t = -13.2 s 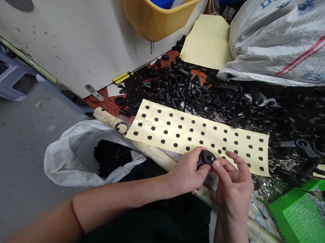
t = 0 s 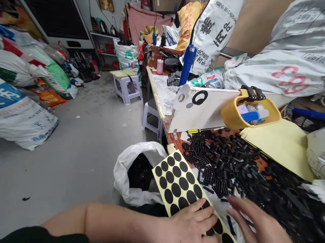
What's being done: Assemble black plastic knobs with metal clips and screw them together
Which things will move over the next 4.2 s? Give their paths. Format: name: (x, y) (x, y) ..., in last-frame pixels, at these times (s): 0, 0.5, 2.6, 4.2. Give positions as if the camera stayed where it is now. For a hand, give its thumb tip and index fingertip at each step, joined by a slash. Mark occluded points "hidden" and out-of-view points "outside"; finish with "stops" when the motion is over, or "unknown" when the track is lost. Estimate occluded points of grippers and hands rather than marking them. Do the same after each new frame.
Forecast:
yellow sheet of large black round stickers: (184, 192) (191, 206) (201, 186) outside
left hand: outside/(219, 238) outside/(221, 242) (226, 240)/(226, 240) (285, 180)/(281, 173)

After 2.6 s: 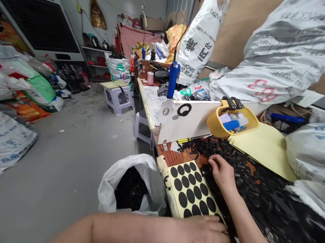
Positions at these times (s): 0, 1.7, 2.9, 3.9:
yellow sheet of large black round stickers: (194, 199) outside stops
left hand: outside (272, 184)/(268, 177) outside outside
right hand: (209, 159)/(208, 161) outside outside outside

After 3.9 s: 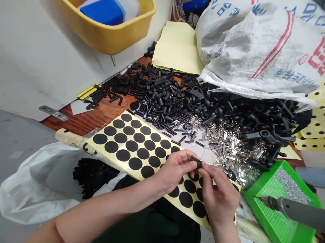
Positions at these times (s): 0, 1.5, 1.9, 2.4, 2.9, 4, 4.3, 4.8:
yellow sheet of large black round stickers: (154, 162) (154, 162) (154, 158) (159, 158) (169, 164) (160, 153) stops
small black plastic cylinder: (196, 163) (186, 160) (137, 133) hidden hidden (147, 125) stops
round black plastic knob: hidden hidden hidden hidden hidden (205, 133) (213, 168) (209, 172)
small silver metal clip: hidden hidden hidden hidden (231, 137) (236, 163) (226, 172) (220, 177)
left hand: (203, 165)/(200, 161) (185, 161)/(187, 156) (138, 133)/(141, 129) (139, 131)/(141, 128) (168, 127)/(170, 125) (205, 138)/(208, 133) (214, 168)/(217, 161) (212, 163)/(217, 168)
right hand: (205, 169)/(200, 168) (184, 179)/(181, 165) (194, 166)/(191, 155) (207, 147)/(205, 146) (235, 140)/(232, 144) (238, 169)/(245, 161) (230, 175)/(235, 168) (221, 182)/(228, 177)

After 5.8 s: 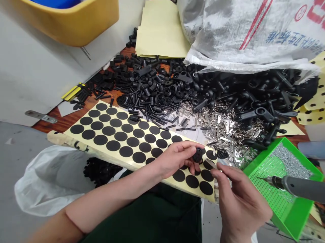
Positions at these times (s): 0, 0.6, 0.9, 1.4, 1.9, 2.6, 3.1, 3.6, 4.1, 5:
small silver metal clip: (211, 164) (205, 162) (203, 161) (204, 160) (204, 160) (202, 159) (202, 160) (202, 161) hidden hidden
left hand: (201, 149)/(206, 150) (204, 155)/(206, 152) (203, 156)/(205, 152) (204, 155)/(205, 150) (204, 155)/(204, 150) (202, 158)/(203, 150) (204, 161)/(204, 152) (205, 162)/(204, 151) (204, 165)/(204, 153) (206, 170)/(206, 155)
right hand: (212, 171)/(217, 168) (206, 166)/(205, 164) (203, 166)/(205, 159) (204, 163)/(203, 160) (204, 163)/(204, 159) (202, 161)/(203, 160) (201, 161)/(203, 164) stops

